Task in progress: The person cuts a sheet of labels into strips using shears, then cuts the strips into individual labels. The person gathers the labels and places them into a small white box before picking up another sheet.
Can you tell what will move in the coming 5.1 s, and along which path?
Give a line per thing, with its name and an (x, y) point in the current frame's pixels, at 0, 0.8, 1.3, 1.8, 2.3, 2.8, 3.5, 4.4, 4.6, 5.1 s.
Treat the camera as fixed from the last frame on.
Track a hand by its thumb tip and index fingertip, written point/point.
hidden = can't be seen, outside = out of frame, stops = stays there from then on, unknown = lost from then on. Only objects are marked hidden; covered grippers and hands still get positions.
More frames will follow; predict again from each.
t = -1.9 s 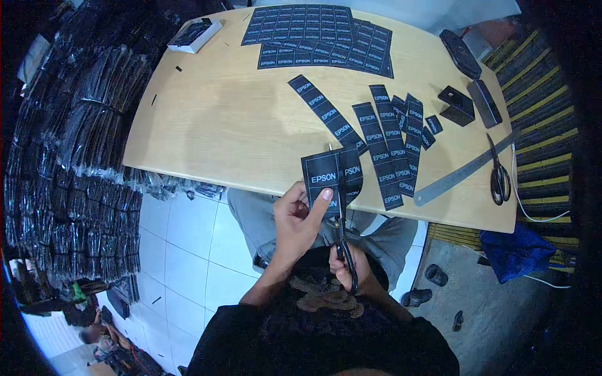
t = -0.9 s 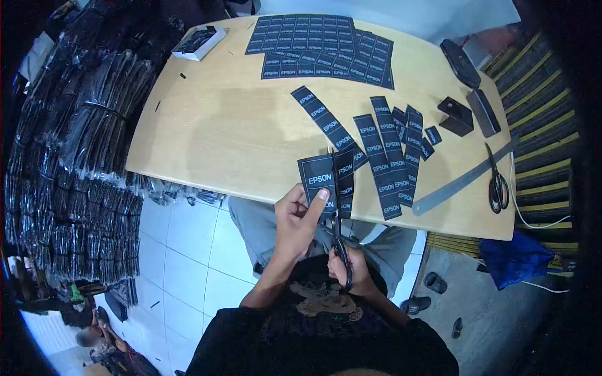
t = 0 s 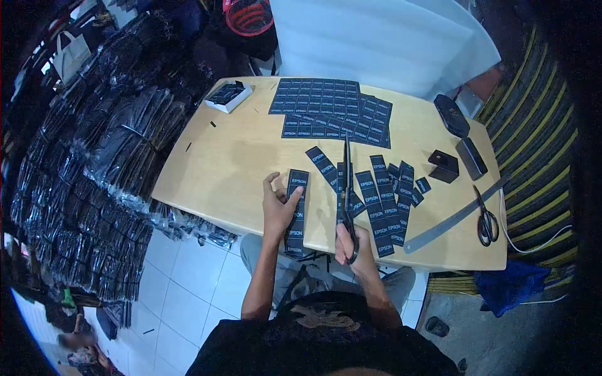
large black-handled shears: (346, 205) (393, 235) (392, 269) (388, 274) (387, 274) (386, 273) (378, 246) (397, 254) (387, 269) (384, 274)
black EPSON label strip: (296, 209) (334, 222) (346, 233) (351, 259) (350, 260) (349, 260) (298, 222) (338, 232) (334, 251) (340, 260)
left hand: (298, 190)/(283, 178) (335, 229)/(335, 199) (345, 247)/(355, 209) (349, 264)/(368, 234) (350, 264)/(369, 232) (352, 263)/(371, 233) (309, 215)/(292, 153) (339, 239)/(340, 206) (335, 251)/(346, 213) (342, 265)/(360, 233)
right hand: (339, 226)/(341, 242) (374, 288)/(378, 271) (401, 313)/(407, 293) (404, 315)/(409, 299) (405, 314)/(408, 298) (402, 305)/(414, 298) (369, 287)/(377, 276) (398, 304)/(401, 279) (401, 318)/(407, 295) (401, 314)/(407, 297)

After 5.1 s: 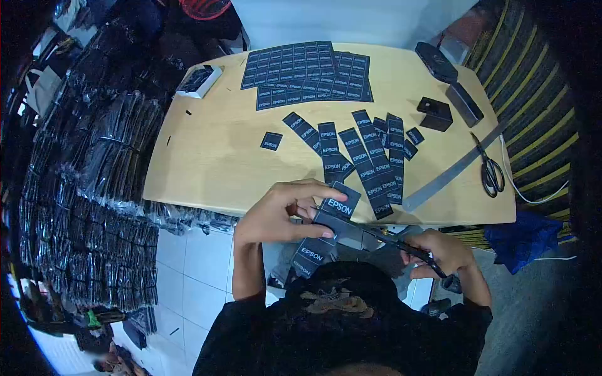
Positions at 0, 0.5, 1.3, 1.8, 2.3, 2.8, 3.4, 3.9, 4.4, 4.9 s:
large black-handled shears: (382, 239) (380, 237) (370, 206) (369, 195) (384, 226) (370, 244) (372, 245) (371, 244) (381, 232) (355, 212)
black EPSON label strip: (325, 230) (325, 229) (321, 212) (339, 216) (300, 203) (320, 229) (324, 231) (322, 229) (297, 208) (290, 212)
single black EPSON label: hidden hidden hidden hidden hidden hidden hidden hidden (307, 175) (264, 160)
left hand: (329, 236)/(343, 197) (327, 237)/(343, 197) (322, 220)/(313, 159) (341, 224)/(342, 206) (305, 213)/(297, 172) (320, 244)/(334, 206) (323, 249)/(340, 211) (321, 248)/(340, 210) (302, 217)/(307, 180) (293, 221)/(276, 162)
right hand: (406, 283)/(411, 263) (401, 273)/(414, 261) (358, 257)/(365, 247) (356, 244)/(363, 237) (398, 287)/(399, 260) (397, 290)/(399, 267) (398, 288)/(400, 269) (396, 283)/(403, 269) (398, 275)/(410, 264) (347, 260)/(353, 247)

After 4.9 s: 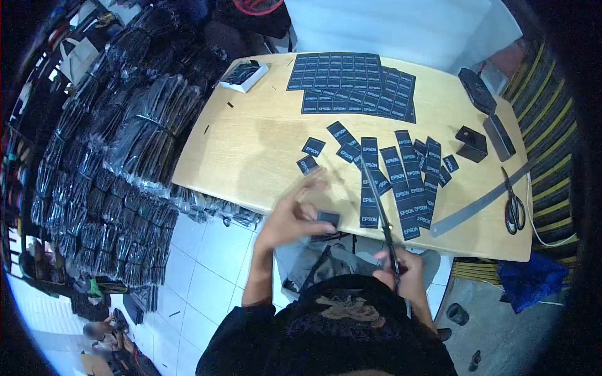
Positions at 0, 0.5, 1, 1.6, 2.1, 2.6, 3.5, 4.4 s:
large black-handled shears: (387, 230) (382, 221) (400, 249) (398, 260) (394, 262) (394, 261) (394, 260) (404, 258)
black EPSON label strip: (327, 222) (359, 245) (333, 214) (343, 228) (357, 239) (358, 237) (358, 234) (341, 231)
left hand: (328, 230)/(321, 170) (357, 246)/(360, 231) (338, 231)/(335, 194) (337, 249)/(349, 211) (351, 260)/(370, 223) (352, 258)/(371, 221) (352, 257)/(370, 219) (338, 240)/(350, 200)
right hand: (372, 275)/(379, 264) (364, 262)/(372, 254) (405, 302)/(408, 276) (420, 310)/(417, 284) (415, 305)/(414, 284) (414, 304)/(414, 283) (414, 299)/(415, 282) (416, 294)/(426, 282)

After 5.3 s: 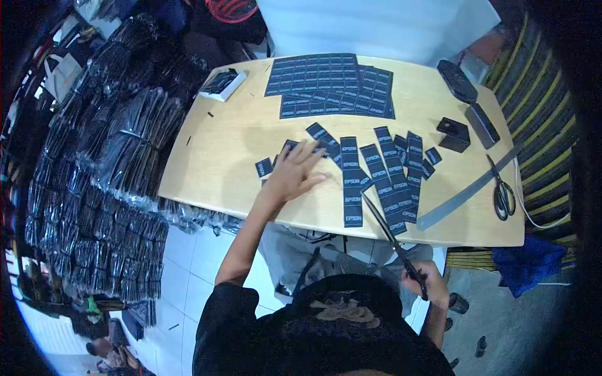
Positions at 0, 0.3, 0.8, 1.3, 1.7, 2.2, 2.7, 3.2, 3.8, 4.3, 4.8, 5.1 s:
large black-handled shears: (395, 244) (398, 243) (388, 198) (392, 210) (444, 259) (446, 253) (411, 229) (388, 233) (405, 256) (402, 263) (397, 263) (395, 263)
black EPSON label strip: (352, 180) (352, 180) (374, 211) (353, 259) hidden hidden hidden hidden hidden hidden hidden hidden
black EPSON label strip: (384, 188) (384, 188) (384, 188) (384, 188) (384, 188) (386, 185) (393, 254) (371, 267) (339, 218) (347, 238) (349, 244) (349, 245)
single black EPSON label: (290, 147) (273, 151) stops
single black EPSON label: (323, 150) (307, 150) (282, 149) stops
left hand: (325, 179)/(321, 151) (315, 169)/(300, 147) (354, 240)/(369, 226) (355, 239)/(361, 213) (368, 278)/(367, 271) (399, 235)/(403, 212) (374, 279)/(388, 271) (372, 260)/(380, 240) (341, 234)/(347, 203) (343, 253)/(359, 222) (348, 257)/(368, 230) (347, 258)/(369, 230)
right hand: (400, 285)/(407, 282) (396, 280)/(403, 278) (376, 234)/(376, 233) (378, 241)/(380, 243) (423, 286)/(425, 289) (423, 281)/(424, 281) (397, 260)/(393, 260) (373, 267)/(378, 257) (413, 311)/(413, 284) (414, 302)/(415, 283) stops

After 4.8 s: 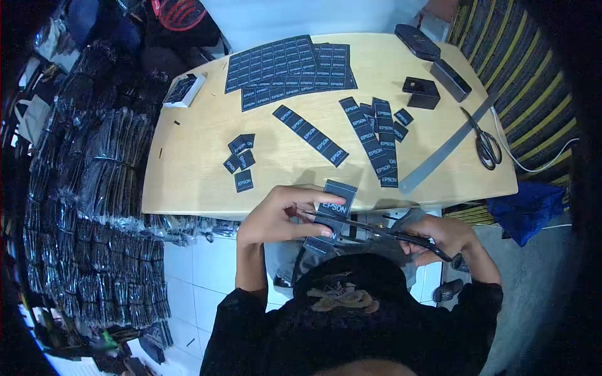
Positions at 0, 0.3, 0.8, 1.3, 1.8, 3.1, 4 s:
large black-handled shears: (384, 231) (382, 231) (380, 227) (380, 218) (361, 172) (388, 223) (381, 227)
black EPSON label strip: (329, 220) (329, 220) (326, 211) (266, 198) (341, 219) (317, 206) (326, 211)
left hand: (328, 233)/(342, 201) (327, 234)/(343, 200) (325, 227)/(339, 193) (269, 181)/(245, 128) (342, 223)/(321, 171) (321, 224)/(329, 175) (327, 235)/(341, 189)
right hand: (411, 269)/(413, 251) (409, 266)/(413, 251) (405, 258)/(415, 248) (389, 261)/(394, 249) (347, 220)/(361, 222) (412, 270)/(405, 244) (408, 269)/(407, 247)

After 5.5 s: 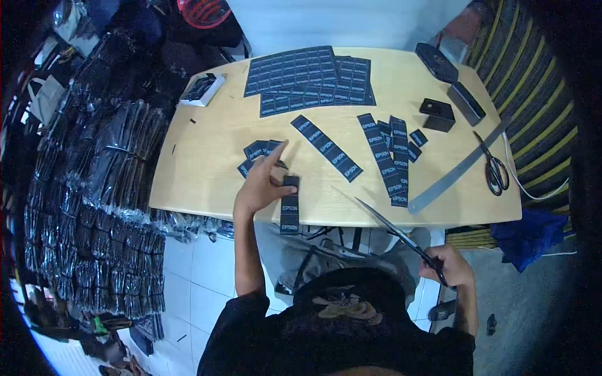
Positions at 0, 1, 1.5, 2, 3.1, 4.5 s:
large black-handled shears: (402, 235) (373, 213) (380, 214) (376, 214) (396, 244) (397, 236)
black EPSON label strip: (290, 205) (279, 208) (354, 237) (342, 235) (346, 235) (303, 209)
left hand: (292, 192)/(285, 143) (270, 183)/(261, 154) (352, 241)/(353, 203) (344, 239)/(346, 220) (345, 244)/(359, 208) (308, 204)/(306, 171)
right hand: (417, 277)/(427, 269) (370, 253)/(375, 247) (359, 249)/(369, 248) (369, 268)/(372, 250) (422, 291)/(419, 265) (415, 271)/(428, 263)

